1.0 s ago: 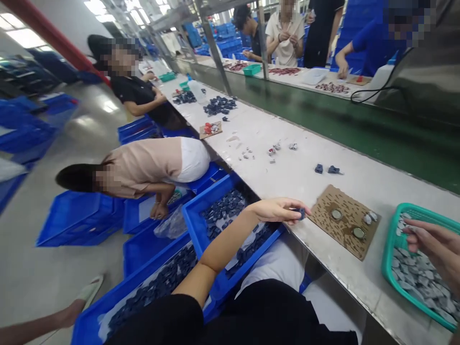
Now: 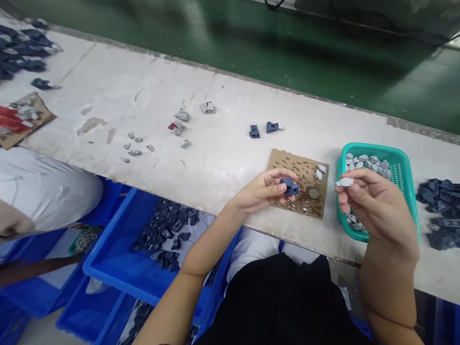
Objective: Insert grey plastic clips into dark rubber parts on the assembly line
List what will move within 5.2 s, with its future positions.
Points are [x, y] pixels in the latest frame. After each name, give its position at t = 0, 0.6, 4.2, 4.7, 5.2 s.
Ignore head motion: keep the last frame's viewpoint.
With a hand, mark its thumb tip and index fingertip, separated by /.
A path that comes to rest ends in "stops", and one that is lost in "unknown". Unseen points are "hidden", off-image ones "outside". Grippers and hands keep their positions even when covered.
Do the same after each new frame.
dark rubber part: [290, 187] [274, 171] [271, 116] hidden hidden
grey plastic clip: [345, 182] [317, 192] hidden hidden hidden
left hand: [290, 187]/[294, 181] [277, 172]/[283, 168] [282, 131]/[276, 125] [303, 68]/[296, 66] [298, 62]/[295, 46]
right hand: [346, 184]/[342, 181] [320, 187]/[318, 191] unknown

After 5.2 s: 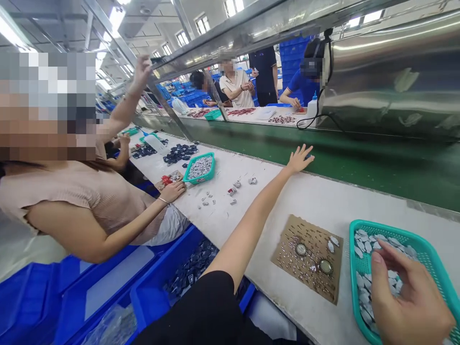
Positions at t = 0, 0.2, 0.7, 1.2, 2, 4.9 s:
left hand: [313, 157]/[312, 148] [296, 157]/[294, 147] [194, 272]/[192, 260] [218, 318]/[210, 301] [193, 333]/[199, 316] [291, 198]/[299, 196]

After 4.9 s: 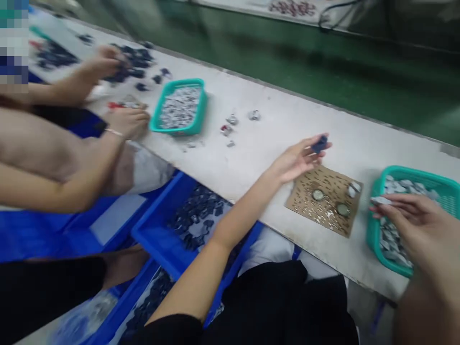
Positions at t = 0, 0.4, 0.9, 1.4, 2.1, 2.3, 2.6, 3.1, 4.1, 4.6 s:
dark rubber part: [320, 145] [334, 153] [337, 168] [337, 162] [337, 156] [334, 157] [340, 158] [355, 199] [358, 210] [352, 203]
grey plastic clip: [380, 200] [384, 201] [379, 204] [352, 208] [349, 209] [348, 210] [348, 210] [416, 227] [383, 228] [369, 214]
left hand: [320, 139]/[329, 136] [331, 153]/[338, 146] [335, 174]/[349, 165] [326, 154]/[348, 158] [312, 150]/[346, 155] [303, 148]/[339, 148] [318, 147]/[348, 158] [363, 200]/[364, 199] [363, 213]/[366, 209] [369, 213]/[363, 209]
right hand: [375, 204]/[382, 202] [378, 201]/[382, 199] [376, 204]/[378, 196] [356, 207]/[350, 208] [348, 206]/[346, 207] [349, 206]/[344, 207] [348, 206]/[345, 208] [400, 200]/[391, 210] [380, 208]/[364, 216] [374, 207]/[369, 206]

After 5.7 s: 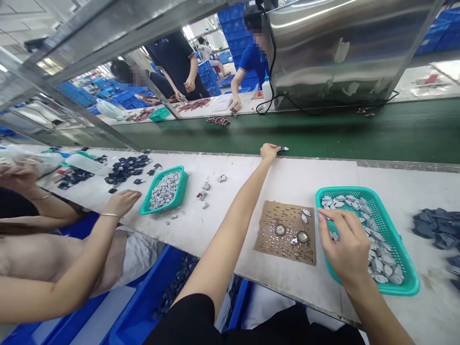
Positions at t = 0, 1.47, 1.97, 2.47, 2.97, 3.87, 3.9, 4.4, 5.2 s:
dark rubber part: [281, 149] [222, 168] [222, 168] [222, 168] [222, 168] hidden hidden hidden hidden
grey plastic clip: [286, 149] [209, 180] [209, 180] [209, 180] [209, 180] hidden hidden hidden hidden
dark rubber part: hidden hidden hidden [224, 281] [278, 220] [276, 207] [276, 207] [278, 208] [285, 231]
grey plastic clip: hidden hidden [336, 232] [312, 233] [314, 229] [301, 234] stops

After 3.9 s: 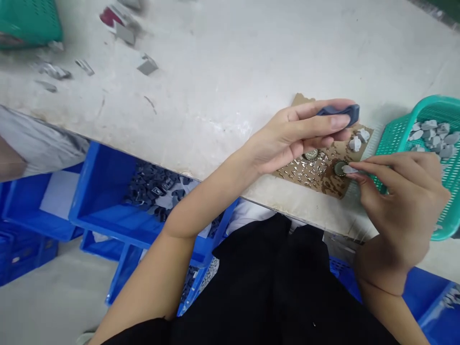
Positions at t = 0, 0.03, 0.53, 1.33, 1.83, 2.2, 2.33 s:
dark rubber part: [341, 114] [338, 115] [332, 122] [366, 155] [363, 156] [373, 152] hidden
grey plastic clip: hidden hidden hidden [402, 172] [395, 169] [389, 166] hidden
left hand: [340, 121]/[357, 110] [340, 121]/[358, 110] [329, 123]/[362, 113] [370, 181]/[368, 170] [364, 187]/[366, 172] [361, 190]/[358, 174] [364, 188]/[356, 174]
right hand: [356, 167]/[351, 167] [355, 167]/[350, 167] [352, 167]/[345, 167] [400, 184]/[382, 182] unknown

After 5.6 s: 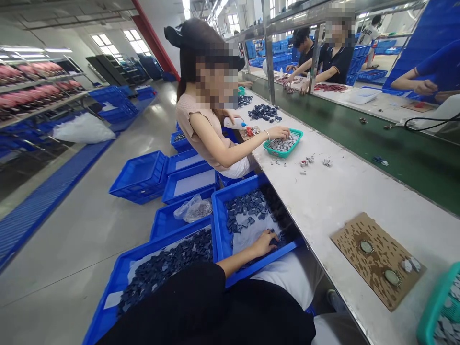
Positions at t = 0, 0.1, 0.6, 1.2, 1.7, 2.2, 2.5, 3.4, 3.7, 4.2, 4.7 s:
dark rubber part: hidden hidden [276, 231] [375, 228] [397, 241] [393, 230] [388, 232] [358, 226] stops
grey plastic clip: hidden hidden hidden outside outside outside outside [412, 280] [403, 276] [399, 276] [397, 274]
left hand: [280, 247]/[277, 241] [278, 245]/[274, 241] [280, 241]/[281, 235] [377, 230]/[377, 228] [403, 245]/[402, 244] [397, 226]/[398, 233] [394, 232]/[388, 232] [365, 219]/[367, 219] [354, 217]/[361, 215] [349, 211]/[357, 212] [358, 216]/[357, 216]

